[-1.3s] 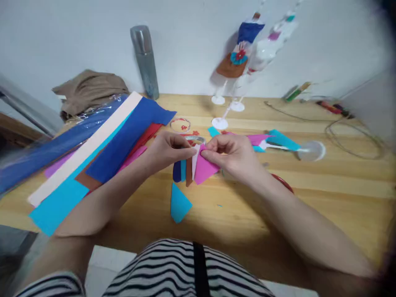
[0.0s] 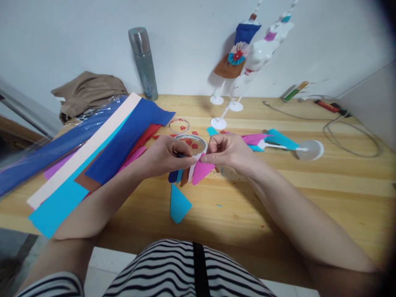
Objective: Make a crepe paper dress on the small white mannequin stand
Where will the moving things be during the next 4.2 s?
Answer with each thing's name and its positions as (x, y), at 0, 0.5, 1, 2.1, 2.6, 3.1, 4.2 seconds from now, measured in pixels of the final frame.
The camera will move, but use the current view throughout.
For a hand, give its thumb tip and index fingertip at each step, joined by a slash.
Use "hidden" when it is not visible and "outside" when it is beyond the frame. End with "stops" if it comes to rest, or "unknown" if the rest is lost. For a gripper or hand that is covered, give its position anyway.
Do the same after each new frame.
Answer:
tape ring with multicolored crepe paper petals: (189, 165) (192, 165) (191, 169) (197, 174) (191, 181) (189, 181) hidden
turquoise crepe paper petal: (179, 204) (179, 204) (179, 204) (179, 204) (179, 204) (179, 204) (208, 202)
left hand: (196, 160)/(185, 168) (199, 170)/(189, 179) (198, 161)/(189, 163) (189, 125)/(191, 151) (206, 171)/(191, 172) (198, 171)/(186, 168) unknown
right hand: (193, 158)/(218, 155) (196, 170)/(221, 151) (198, 153)/(213, 150) (198, 159)/(210, 165) (190, 165)/(203, 169) (223, 131)/(205, 144) (198, 194)/(188, 180)

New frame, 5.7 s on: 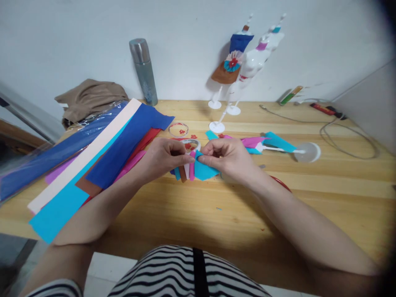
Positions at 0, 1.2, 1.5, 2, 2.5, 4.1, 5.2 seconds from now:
tape ring with multicolored crepe paper petals: (187, 167) (189, 173) (190, 175) (190, 178) (186, 177) (192, 180) (182, 174)
turquoise crepe paper petal: (204, 170) (204, 179) (205, 179) (205, 183) (202, 183) (215, 187) (203, 182)
left hand: (198, 159)/(184, 166) (198, 175)/(187, 180) (200, 175)/(188, 177) (203, 173)/(189, 176) (198, 168)/(182, 172) (179, 150)/(188, 166) (153, 142)/(175, 153)
right hand: (190, 159)/(203, 160) (197, 167)/(196, 169) (198, 167)/(198, 169) (198, 169)/(191, 169) (196, 171)/(187, 165) (199, 156)/(205, 168) (193, 159)/(190, 165)

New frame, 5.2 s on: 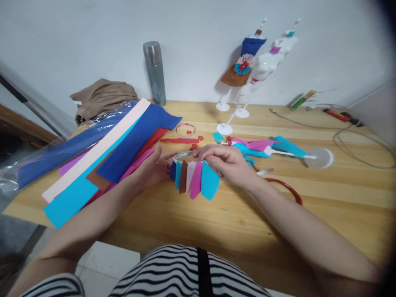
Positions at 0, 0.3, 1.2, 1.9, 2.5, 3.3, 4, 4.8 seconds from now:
tape ring with multicolored crepe paper petals: (189, 172) (185, 176) (181, 179) (182, 183) stops
turquoise crepe paper petal: (210, 181) (203, 181) (198, 189) (202, 193) stops
dark blue crepe paper sheet: (134, 141) (134, 141) (134, 141) (134, 141) (134, 132) (100, 157) (121, 132) (127, 139)
brown crepe paper sheet: (98, 180) (98, 180) (98, 180) (98, 180) (98, 180) (92, 181) (85, 182) hidden
red crepe paper sheet: (153, 139) (153, 139) (153, 139) (153, 139) (153, 139) (124, 120) (142, 123) (140, 150)
right hand: (201, 157)/(198, 163) (194, 161)/(193, 166) (190, 169)/(191, 174) (190, 170)/(189, 173) (189, 259)/(188, 275) (169, 253)/(186, 248) (170, 253)/(185, 249) (172, 249)/(186, 248)

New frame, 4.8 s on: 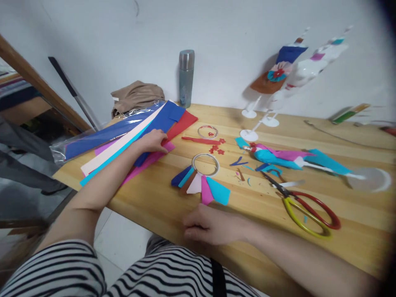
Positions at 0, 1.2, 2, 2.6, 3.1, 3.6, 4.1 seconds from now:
dark blue crepe paper sheet: (160, 127) (158, 130) (157, 131) (155, 132) (152, 134) stops
left hand: (167, 150)/(164, 144) (153, 126)/(155, 125) unknown
right hand: (185, 234)/(200, 236) (185, 234)/(199, 237) (187, 235)/(199, 238) (184, 234)/(199, 237) (184, 235)/(199, 237) (185, 238)/(200, 238) (188, 251)/(195, 250)

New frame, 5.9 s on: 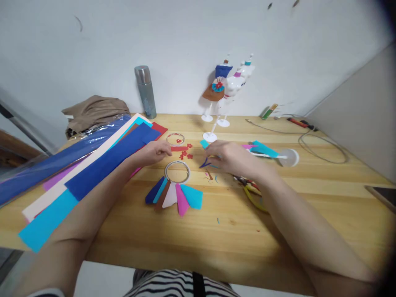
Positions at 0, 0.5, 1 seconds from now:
narrow red crepe paper strip: (178, 148) (173, 145) (163, 138)
left hand: (165, 153)/(170, 156) (164, 150)/(162, 152) (156, 146)/(153, 148)

